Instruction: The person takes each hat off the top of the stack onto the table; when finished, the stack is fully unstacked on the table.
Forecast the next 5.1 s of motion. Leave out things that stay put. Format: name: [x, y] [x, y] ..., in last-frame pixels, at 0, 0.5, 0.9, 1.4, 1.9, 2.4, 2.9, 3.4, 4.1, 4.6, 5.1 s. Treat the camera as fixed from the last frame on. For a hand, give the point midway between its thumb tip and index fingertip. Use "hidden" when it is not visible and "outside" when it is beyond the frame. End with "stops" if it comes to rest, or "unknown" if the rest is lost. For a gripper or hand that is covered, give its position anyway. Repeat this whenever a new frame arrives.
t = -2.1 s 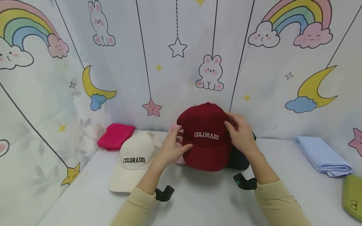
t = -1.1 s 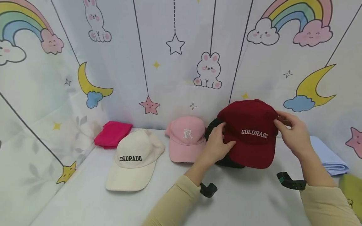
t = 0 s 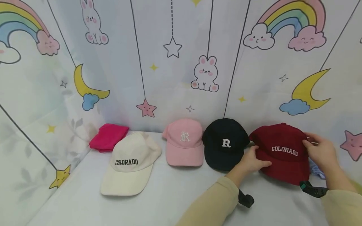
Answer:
dark red Colorado cap: [282, 153] [278, 155] [278, 154] [275, 154] [270, 152] stops
left hand: [266, 155] [261, 153] [252, 149] [232, 143] [207, 144] [175, 141] [143, 141] [121, 144] [115, 154] [114, 159] [114, 161]
right hand: [309, 137] [300, 141] [290, 150] [287, 150] [283, 148] [281, 147] [284, 144] [277, 134] [230, 120] [191, 118] [165, 123]

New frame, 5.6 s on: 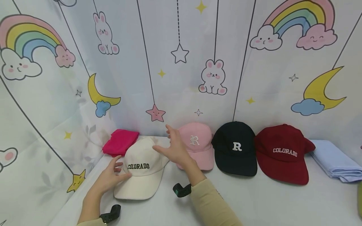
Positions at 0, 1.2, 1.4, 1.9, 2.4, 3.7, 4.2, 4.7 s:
cream Colorado cap: [141, 168] [140, 167] [140, 166] [144, 162] [148, 158] [155, 151] [155, 148] [157, 147]
left hand: [127, 166] [127, 166] [127, 166] [130, 162] [135, 158] [142, 152] [143, 150] [144, 149]
right hand: [161, 136] [151, 150] [151, 149] [153, 145] [159, 140] [166, 138] [166, 139] [173, 138]

